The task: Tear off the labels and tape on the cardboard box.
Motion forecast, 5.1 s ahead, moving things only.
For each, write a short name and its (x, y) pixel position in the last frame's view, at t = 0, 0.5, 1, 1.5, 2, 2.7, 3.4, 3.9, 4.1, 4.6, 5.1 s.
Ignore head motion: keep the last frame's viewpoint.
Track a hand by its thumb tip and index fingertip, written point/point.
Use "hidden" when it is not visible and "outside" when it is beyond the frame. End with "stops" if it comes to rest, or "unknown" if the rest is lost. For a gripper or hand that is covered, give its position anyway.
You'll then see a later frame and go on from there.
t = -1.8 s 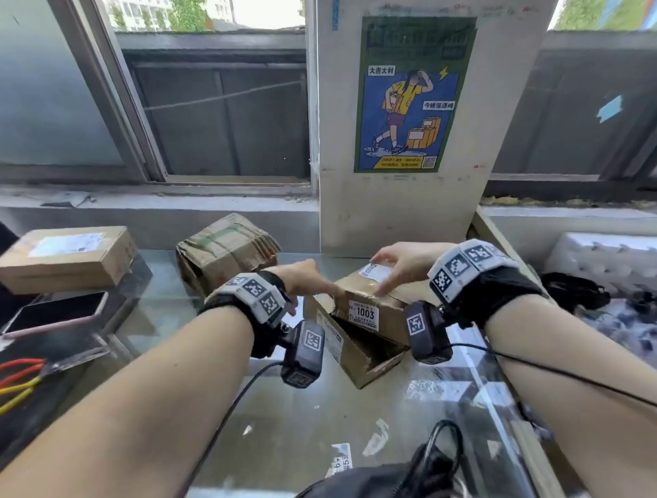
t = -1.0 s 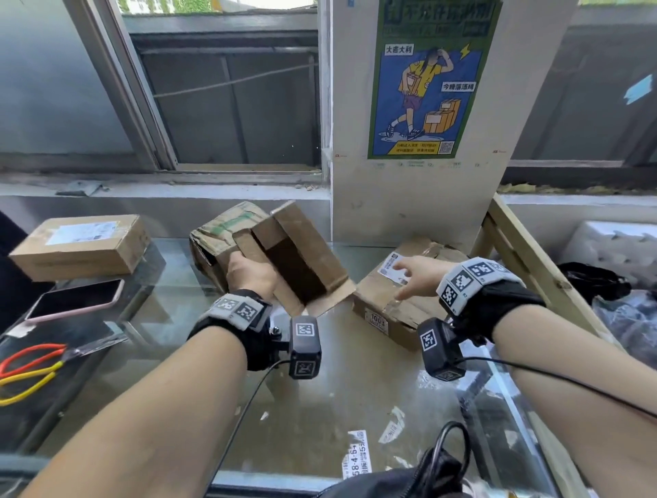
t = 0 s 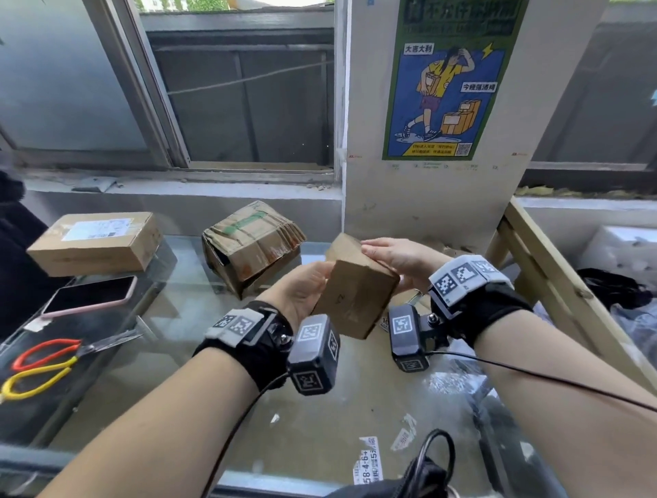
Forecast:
small open brown cardboard box: (355, 287) (331, 281) (337, 309) (373, 326) (388, 313) (354, 272) (354, 357) stops
white 1007 label with clear tape: hidden (329, 250) hidden hidden hidden (344, 259) (341, 296) (341, 298) stops
left hand: (356, 271)/(357, 279) (352, 283)/(365, 275) (330, 302)/(324, 299) (359, 264)/(356, 273) (320, 247)/(287, 238) (360, 290)/(326, 231) (340, 324)/(335, 308) (361, 331)/(352, 304) (356, 327)/(353, 302) (354, 331)/(348, 305) (358, 330)/(352, 308)
right hand: (358, 246)/(354, 244) (342, 276)/(336, 246) (331, 264)/(325, 289) (385, 256)/(375, 277) (414, 283)/(400, 310) (383, 282)/(386, 289) (355, 309)/(356, 295) (362, 306)/(360, 302) (361, 301)/(365, 303) (346, 313)/(352, 300) (356, 298)/(366, 303)

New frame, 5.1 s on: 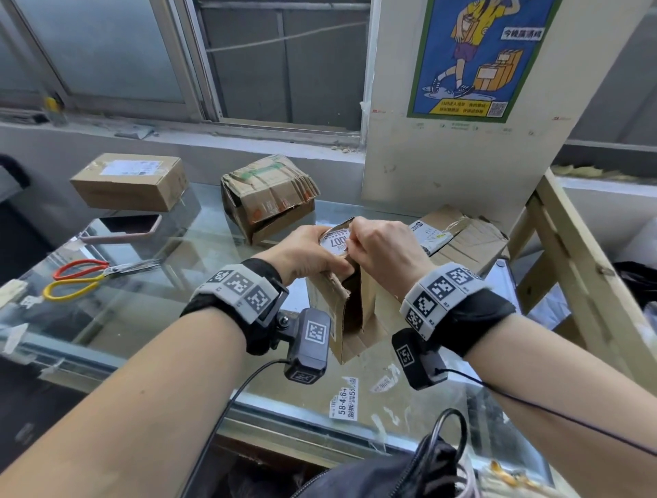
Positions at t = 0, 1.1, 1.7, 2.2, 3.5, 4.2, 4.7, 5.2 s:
small open brown cardboard box: (344, 298) (346, 298) (347, 297) (355, 287) (314, 259) (310, 254) (333, 276) (337, 278)
white 1007 label with clear tape: (337, 241) (342, 238) (342, 240) (337, 237) (322, 218) (339, 266) (347, 247) (358, 246)
left hand: (350, 272)/(348, 251) (360, 269)/(354, 247) (359, 274)/(351, 248) (356, 265)/(346, 244) (333, 227)/(330, 242) (323, 261)/(317, 241) (331, 246)/(322, 233) (353, 265)/(338, 207)
right hand: (352, 239)/(361, 245) (359, 232)/(367, 235) (360, 230)/(359, 228) (388, 216)/(381, 216) (349, 230)/(355, 229) (352, 242)/(353, 237) (359, 228)/(356, 237) (361, 229)/(357, 239)

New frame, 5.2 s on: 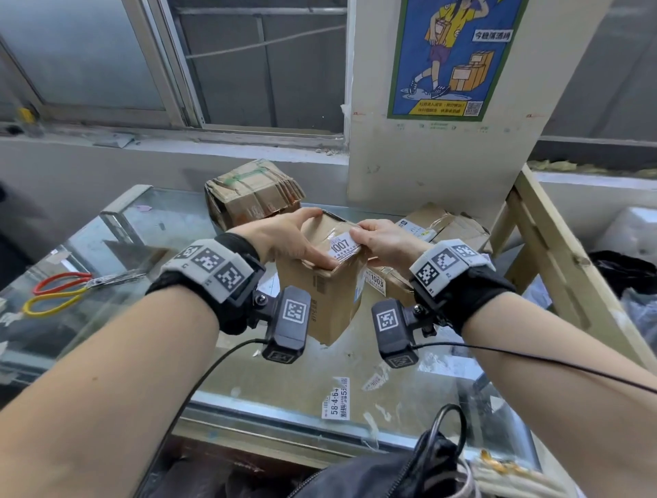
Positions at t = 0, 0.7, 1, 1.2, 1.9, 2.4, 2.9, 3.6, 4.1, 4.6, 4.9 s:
small open brown cardboard box: (323, 279) (327, 279) (328, 281) (326, 277) (333, 280) (332, 281) (336, 282) (347, 282) (339, 280) stops
white 1007 label with clear tape: (343, 246) (343, 251) (349, 247) (350, 241) (356, 240) (352, 242) (362, 249) (375, 251) (363, 246) (367, 250) (364, 252)
left hand: (339, 265)/(322, 209) (343, 272)/(312, 230) (350, 271)/(322, 236) (347, 248)/(314, 226) (356, 241)/(318, 210) (352, 245)/(316, 207) (358, 248)/(330, 216) (369, 255)/(345, 206) (361, 251)/(335, 204) stops
right hand: (346, 229)/(341, 239) (342, 244)/(354, 245) (342, 260)/(363, 256) (341, 256)/(354, 229) (384, 234)/(372, 236) (365, 237)/(364, 240) (370, 244)/(370, 248) (382, 257)/(384, 240) (377, 252)/(379, 251) (373, 263)/(373, 245) (371, 250)/(368, 249)

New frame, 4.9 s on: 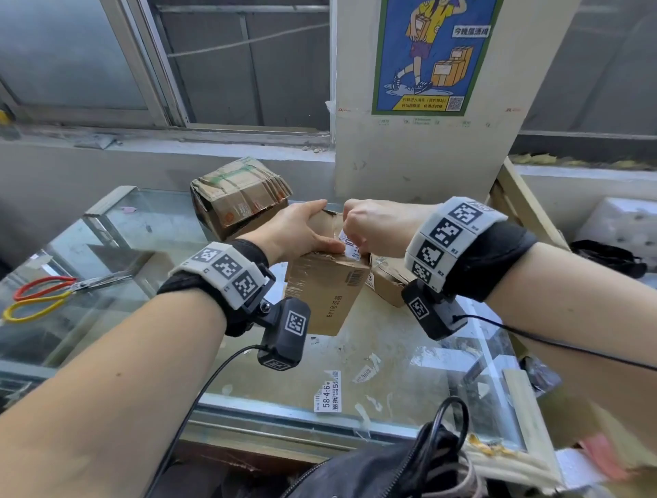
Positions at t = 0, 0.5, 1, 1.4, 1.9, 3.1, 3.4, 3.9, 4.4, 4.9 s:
white 1007 label with clear tape: (351, 245) (339, 240) (349, 247) (335, 241) (334, 239) (336, 236) (324, 238) (338, 235) (330, 229) (330, 229)
left hand: (347, 246)/(323, 199) (337, 245)/(310, 201) (346, 250)/(324, 202) (334, 248)/(317, 212) (334, 246)/(316, 211) (338, 255)/(312, 210) (332, 255)/(311, 210) (339, 253)/(317, 205) (343, 251)/(314, 196) (347, 282)/(315, 205)
right hand: (358, 244)/(354, 242) (353, 239)/(356, 245) (355, 259)/(357, 245) (342, 236)/(345, 238) (333, 240)/(337, 239) (331, 253)/(327, 243) (330, 241)/(331, 238) (333, 227)/(329, 229) (330, 237)/(342, 234) (332, 224)/(340, 228)

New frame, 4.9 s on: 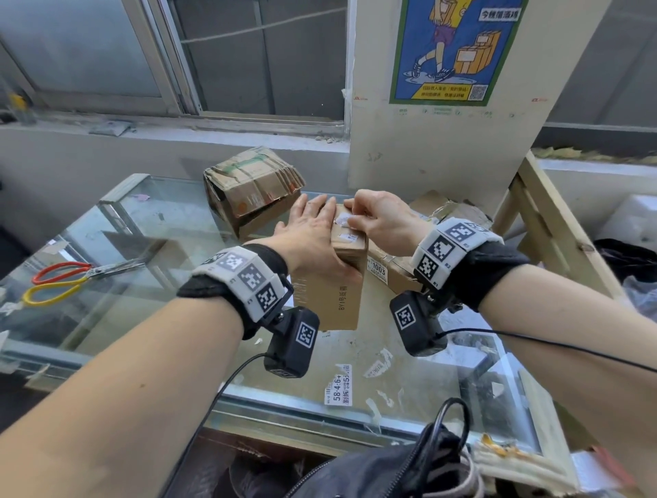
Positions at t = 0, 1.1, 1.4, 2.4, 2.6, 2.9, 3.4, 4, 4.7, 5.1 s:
white 1007 label with clear tape: (346, 222) (345, 218) (346, 217) (346, 215) (345, 213) (350, 214) (357, 212) (366, 212) (358, 208) (345, 217)
right hand: (348, 217)/(357, 220) (343, 218)/(355, 222) (347, 218)/(357, 220) (339, 215)/(347, 228) (342, 210)/(340, 217) (347, 209)/(344, 215) (362, 205)/(353, 208) (373, 202)/(358, 209) (345, 211)/(368, 204) (341, 210)/(361, 219)

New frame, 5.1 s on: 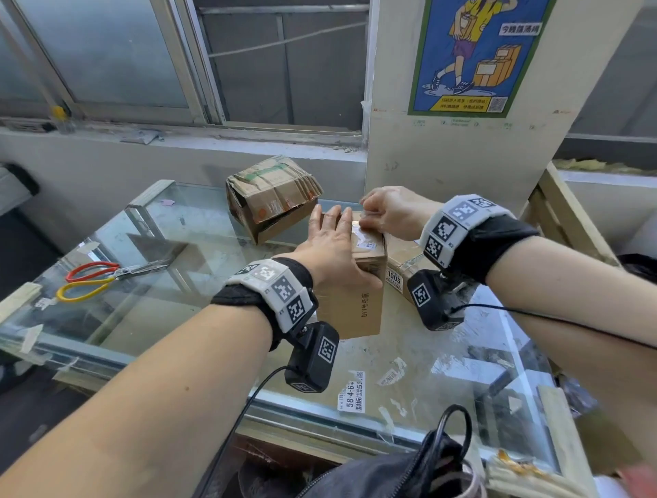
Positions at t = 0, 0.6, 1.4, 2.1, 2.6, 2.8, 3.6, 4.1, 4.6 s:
white 1007 label with clear tape: (362, 225) (376, 220) (397, 220) (406, 219) (396, 242) (393, 246) (403, 253) (403, 259) (403, 264)
left hand: (382, 282)/(344, 207) (385, 277)/(346, 205) (386, 275)/(345, 204) (387, 277)/(357, 200) (404, 274)/(376, 204) (401, 266)/(374, 204) (382, 241)/(374, 205) stops
right hand: (358, 218)/(378, 228) (373, 209)/(367, 219) (401, 211)/(394, 208) (382, 221)/(379, 233) (392, 229)/(384, 235) (389, 234)/(378, 237) (390, 243)/(377, 244) (392, 250)/(380, 252) (391, 256)/(378, 261)

